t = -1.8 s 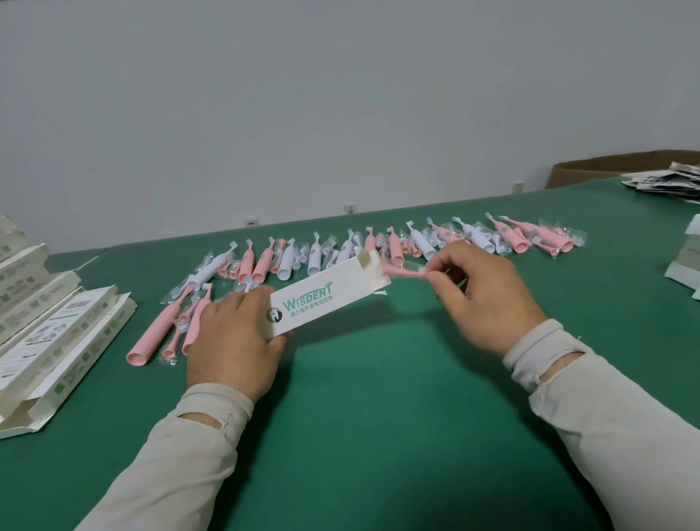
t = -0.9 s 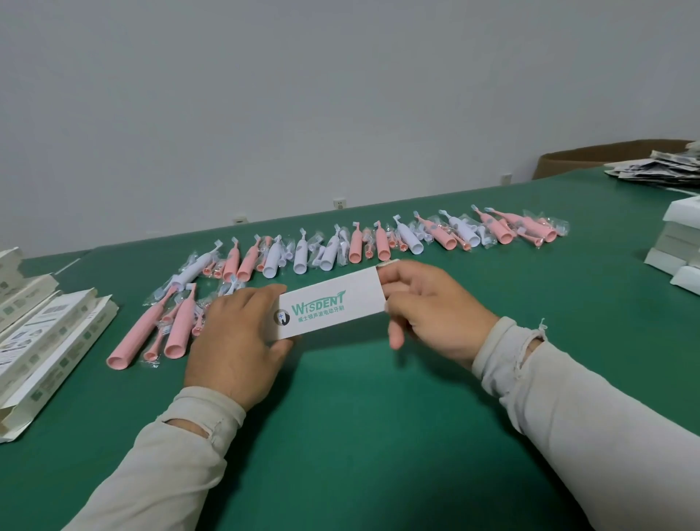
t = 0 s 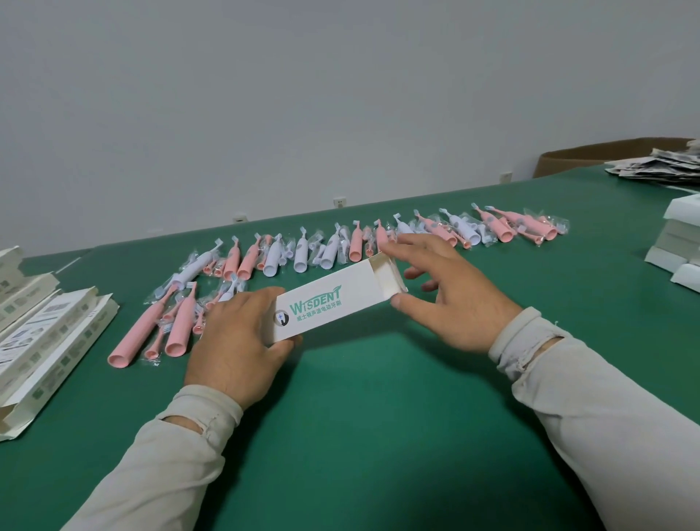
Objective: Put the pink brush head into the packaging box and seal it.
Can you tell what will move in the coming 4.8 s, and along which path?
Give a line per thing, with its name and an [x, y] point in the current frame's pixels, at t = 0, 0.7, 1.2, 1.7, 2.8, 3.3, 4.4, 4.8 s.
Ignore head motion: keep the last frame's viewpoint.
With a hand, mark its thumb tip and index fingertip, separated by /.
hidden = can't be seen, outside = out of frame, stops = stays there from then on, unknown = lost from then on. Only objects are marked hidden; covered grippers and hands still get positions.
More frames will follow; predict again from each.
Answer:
white Wisdent packaging box: [326, 299] [326, 294] [327, 297] [325, 292] [324, 293] [355, 284] outside outside
left hand: [292, 334]/[284, 292] [297, 331]/[285, 292] [300, 333]/[290, 293] [298, 331]/[284, 288] [300, 326]/[282, 280] [339, 333]/[315, 289] [422, 321]/[428, 320] [423, 316]/[429, 315]
right hand: [393, 297]/[377, 242] [387, 279]/[390, 238] [393, 283]/[374, 254] [392, 268]/[386, 247] [391, 287]/[369, 266] [404, 309]/[386, 247] outside [674, 239]/[684, 212]

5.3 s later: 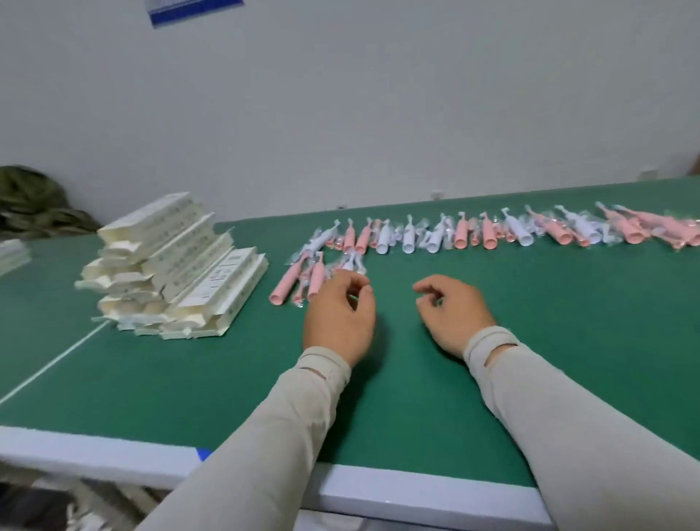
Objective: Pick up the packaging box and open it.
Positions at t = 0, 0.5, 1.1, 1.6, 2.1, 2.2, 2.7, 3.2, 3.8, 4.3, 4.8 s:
white Wisdent packaging box: [215, 285] [213, 281] [367, 208] [423, 244] [341, 260] [343, 260] [346, 251] [352, 259] [350, 258] [363, 251] [403, 270]
left hand: [367, 287]/[371, 288] [198, 315]/[192, 308] [353, 259]/[357, 258] [385, 233]/[393, 239] [350, 233]/[372, 232] [351, 234]/[371, 231] [370, 237]/[385, 239] [364, 235]/[380, 229] [364, 235]/[378, 233] [376, 237]/[403, 245] [376, 295]/[373, 255]
right hand: [419, 294]/[408, 286] [408, 304]/[403, 302] [418, 261]/[411, 272] [442, 262]/[426, 263] [414, 274]/[413, 285] [413, 282]/[410, 284] [398, 290]/[410, 287] [402, 286]/[402, 288] [404, 284]/[398, 277] [406, 285]/[415, 284] [509, 218]/[474, 239]

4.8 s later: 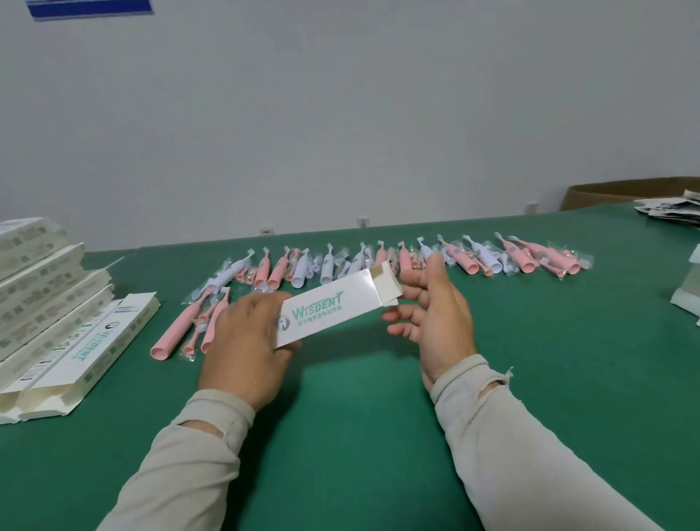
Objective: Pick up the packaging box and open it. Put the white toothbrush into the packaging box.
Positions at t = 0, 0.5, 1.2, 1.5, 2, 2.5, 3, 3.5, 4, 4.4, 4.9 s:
white Wisdent packaging box: [326, 305] [321, 301] [192, 263] [200, 263] [270, 285] [318, 283] [330, 298] [320, 300] [328, 312] [332, 307] [334, 312]
white electric toothbrush: hidden hidden [241, 328] [244, 347] [385, 348] [402, 332] [400, 330] [418, 275] [415, 305] [408, 300] [397, 304]
white brush head in wrapper: hidden hidden hidden hidden [382, 361] [418, 348] stops
white brush head in wrapper: hidden hidden hidden hidden [410, 300] [493, 318] stops
left hand: [292, 340]/[287, 294] [321, 330]/[294, 307] [202, 290]/[164, 290] [206, 286]/[171, 289] [269, 313]/[240, 299] [319, 308]/[287, 299] [314, 326]/[290, 298] [302, 324]/[281, 295] [309, 336]/[295, 297] [319, 334]/[303, 300] [319, 336]/[303, 303]
right hand: [426, 256]/[394, 277] [375, 304]/[361, 313] [264, 326]/[235, 317] [261, 346]/[235, 337] [397, 354]/[373, 344] [418, 334]/[391, 325] [410, 327]/[392, 313] [420, 289]/[410, 264] [416, 310]/[400, 290] [408, 308]/[404, 274] [432, 292]/[419, 293]

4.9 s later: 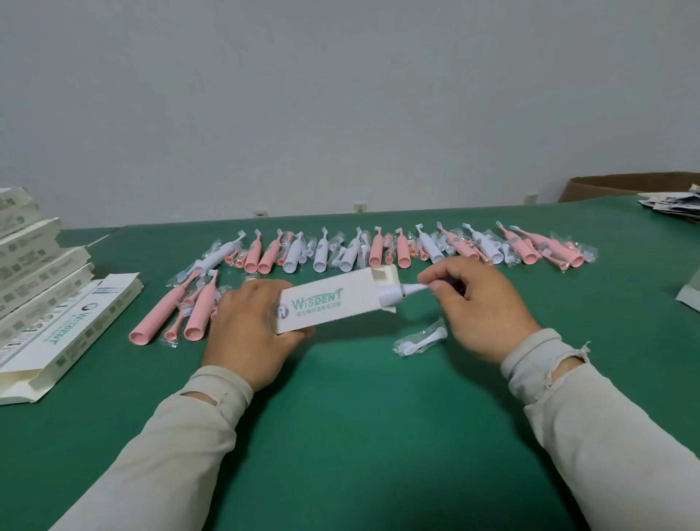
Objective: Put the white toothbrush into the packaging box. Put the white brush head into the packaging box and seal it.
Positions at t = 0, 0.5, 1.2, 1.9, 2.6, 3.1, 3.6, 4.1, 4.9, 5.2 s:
white Wisdent packaging box: [326, 300] [327, 296] [333, 300] [338, 293] [322, 287] [319, 283] [336, 299] [345, 302] [338, 303] [333, 300]
white brush head in wrapper: [421, 340] [421, 340] [421, 340] [421, 340] [419, 343] [423, 299] [429, 272] [409, 289] hidden hidden
white brush head in wrapper: [497, 315] [497, 315] [497, 315] [497, 315] [497, 315] [497, 315] [497, 315] [497, 315] [497, 315] [472, 325]
left hand: [309, 324]/[293, 289] [310, 326]/[292, 287] [318, 328]/[300, 289] [328, 331]/[314, 292] [309, 317]/[288, 281] [302, 314]/[284, 284] [318, 326]/[301, 285] [327, 330]/[311, 288] [321, 330]/[304, 295] [317, 327]/[297, 295]
right hand: [431, 281]/[418, 282] [411, 286]/[406, 288] [390, 305]/[376, 302] [391, 304]/[387, 247] [435, 332]/[418, 321] [423, 307]/[415, 273] [427, 258]/[444, 245] [406, 276]/[417, 293] [485, 274]/[475, 272] [486, 325]/[480, 322]

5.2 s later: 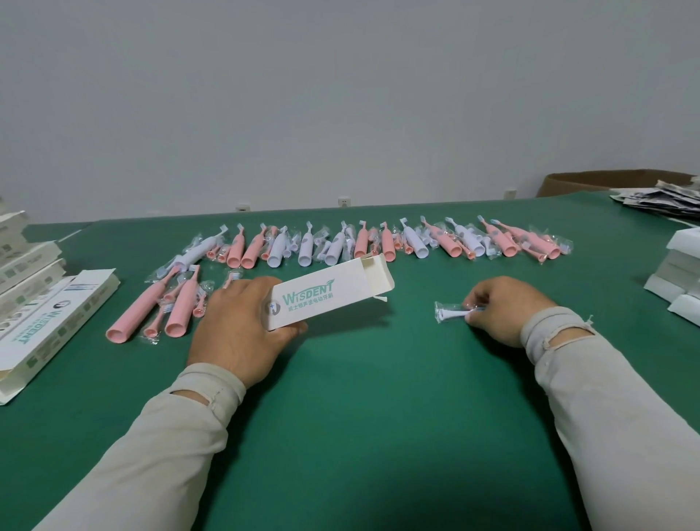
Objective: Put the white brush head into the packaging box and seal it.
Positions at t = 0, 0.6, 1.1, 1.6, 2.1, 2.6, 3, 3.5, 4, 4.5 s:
white Wisdent packaging box: [319, 293] [320, 291] [331, 300] [331, 298] [331, 298] [327, 292] [330, 293] [350, 297] [429, 290] outside
white brush head in wrapper: [457, 313] [391, 284] [390, 287] hidden hidden hidden hidden hidden hidden hidden
left hand: [303, 320]/[283, 288] [301, 317]/[280, 281] [309, 322]/[291, 278] [314, 326]/[298, 285] [314, 328]/[299, 287] [312, 321]/[292, 282] [310, 319]/[293, 281] [312, 338]/[304, 277] [412, 364]/[401, 298] [420, 339]/[424, 331]
right hand: [469, 316]/[463, 313] [404, 288]/[402, 293] [393, 281]/[388, 279] [399, 290]/[388, 276] [389, 288]/[375, 274] [390, 273]/[389, 256] [386, 281]/[387, 288] [401, 266]/[407, 272] [387, 310]/[392, 318] [692, 208]/outside

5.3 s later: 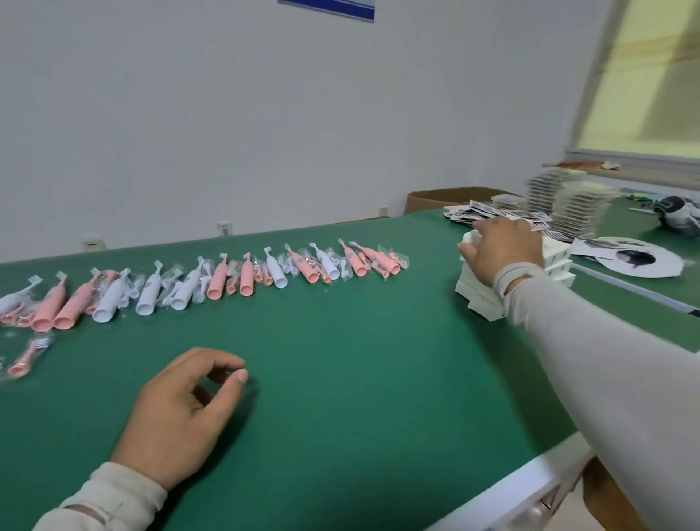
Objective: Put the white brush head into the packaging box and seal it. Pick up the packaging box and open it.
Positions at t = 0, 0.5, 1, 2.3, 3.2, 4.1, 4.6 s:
white Wisdent packaging box: outside outside outside [100, 317] outside outside outside
left hand: [242, 379]/[245, 377] [130, 392]/[129, 376] outside [84, 329]/[133, 325] outside/[33, 321] outside/[49, 337] [35, 323]/[47, 309]
right hand: [463, 241]/[477, 234] [142, 358]/[145, 375] [96, 417]/[94, 430] [137, 347]/[98, 354] [55, 424]/[73, 401] [80, 410]/[58, 391] [84, 397]/[72, 396]

